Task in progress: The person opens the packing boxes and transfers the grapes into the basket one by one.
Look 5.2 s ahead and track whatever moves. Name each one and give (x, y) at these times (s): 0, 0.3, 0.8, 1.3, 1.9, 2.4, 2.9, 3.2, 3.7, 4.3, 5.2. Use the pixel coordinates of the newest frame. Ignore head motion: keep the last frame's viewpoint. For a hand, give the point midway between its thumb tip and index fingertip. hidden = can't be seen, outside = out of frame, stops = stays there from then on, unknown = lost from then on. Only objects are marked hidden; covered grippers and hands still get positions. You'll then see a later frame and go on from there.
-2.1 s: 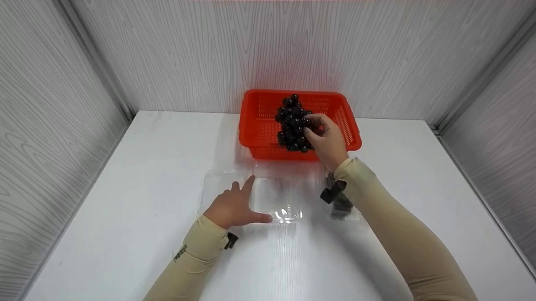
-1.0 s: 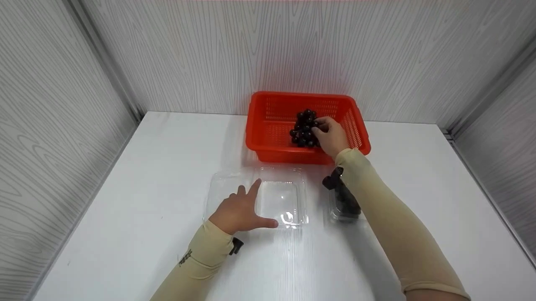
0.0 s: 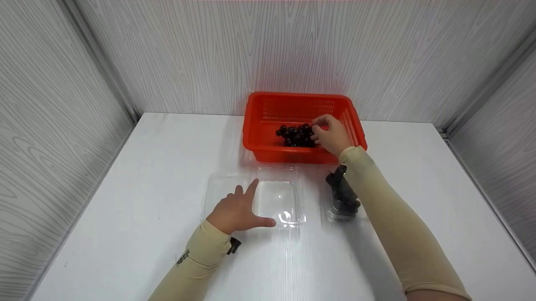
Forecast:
clear plastic clamshell box: (255, 198) (255, 198) (255, 198) (254, 198) (252, 197) (248, 198) (247, 198) (246, 199) (245, 199) (243, 198) (239, 197)
left hand: (262, 197) (263, 198) (263, 197) (262, 197) (260, 196) (255, 196) (253, 197) (253, 197) (252, 197) stops
right hand: (308, 123) (318, 124) (321, 163) (323, 169) (324, 172) (323, 173) (324, 175) (326, 173) (326, 174) (337, 176) (332, 184)

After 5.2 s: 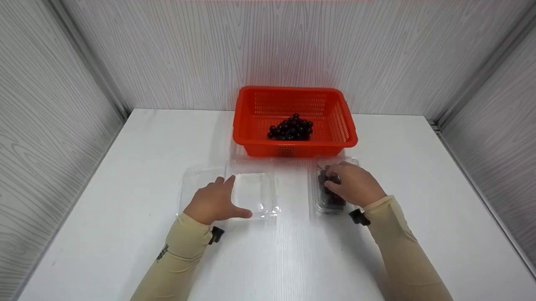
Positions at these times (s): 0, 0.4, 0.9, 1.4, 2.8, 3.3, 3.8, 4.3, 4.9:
clear plastic clamshell box: (229, 191) (226, 191) (220, 190) (218, 191) (209, 191) stops
clear plastic clamshell box: (333, 186) (324, 187) (309, 186) (304, 186) (292, 185) stops
bunch of dark grapes: (332, 186) (323, 187) (308, 185) (303, 186) (293, 185) stops
left hand: (238, 191) (235, 191) (230, 190) (230, 190) (302, 194) (300, 194) stops
right hand: (323, 177) (316, 180) (306, 188) (300, 188) (312, 187) (312, 189) (310, 194) (312, 199) (314, 202)

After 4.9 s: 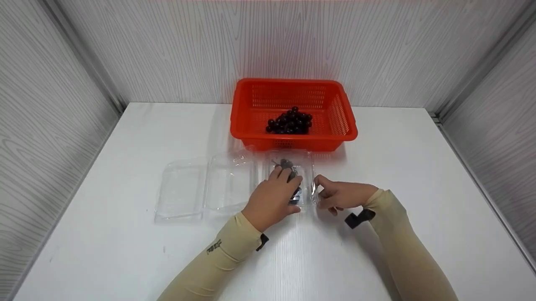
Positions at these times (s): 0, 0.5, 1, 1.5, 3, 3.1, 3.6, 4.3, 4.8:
left hand: (296, 191) (298, 191) (298, 191) (298, 191) (300, 187) (300, 187) (303, 188) (302, 188) (309, 187)

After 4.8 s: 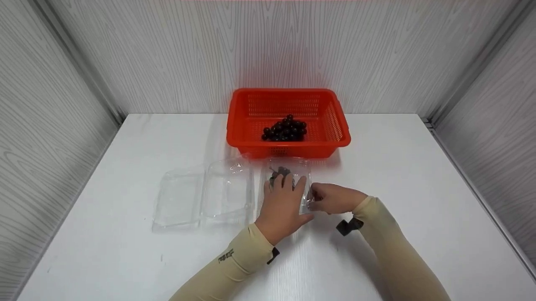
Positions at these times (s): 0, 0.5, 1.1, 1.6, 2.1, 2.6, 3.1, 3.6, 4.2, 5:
left hand: (304, 193) (303, 190) (304, 186) (302, 180) (303, 186) (304, 182) (308, 187) (310, 189) (305, 189) (278, 175)

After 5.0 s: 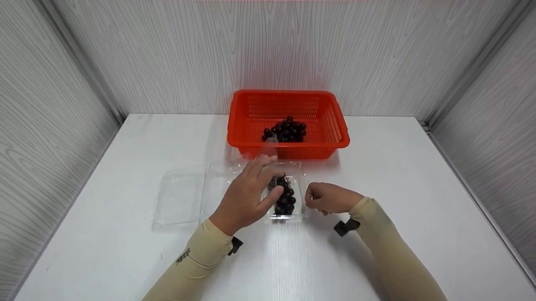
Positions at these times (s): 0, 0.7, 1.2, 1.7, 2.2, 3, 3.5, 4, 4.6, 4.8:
clear plastic clamshell box: (204, 194) (196, 195) (178, 188) stops
clear plastic clamshell box: (278, 186) (270, 186) (265, 187) stops
left hand: (278, 175) (239, 160) (226, 167) (224, 168) (263, 176) (271, 193) (270, 196) stops
right hand: (305, 200) (308, 199) (306, 198) (305, 198) (295, 184) (289, 186) (286, 193) (284, 195) (287, 201) (284, 201)

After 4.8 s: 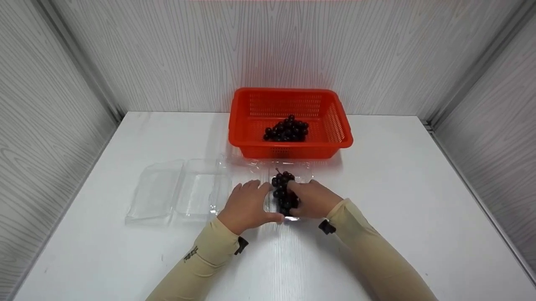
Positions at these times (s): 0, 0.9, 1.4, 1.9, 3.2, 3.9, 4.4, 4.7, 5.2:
right hand: (286, 201) (280, 200) (282, 200) (285, 192) (290, 188) (291, 187) (293, 187) (292, 188) (288, 187)

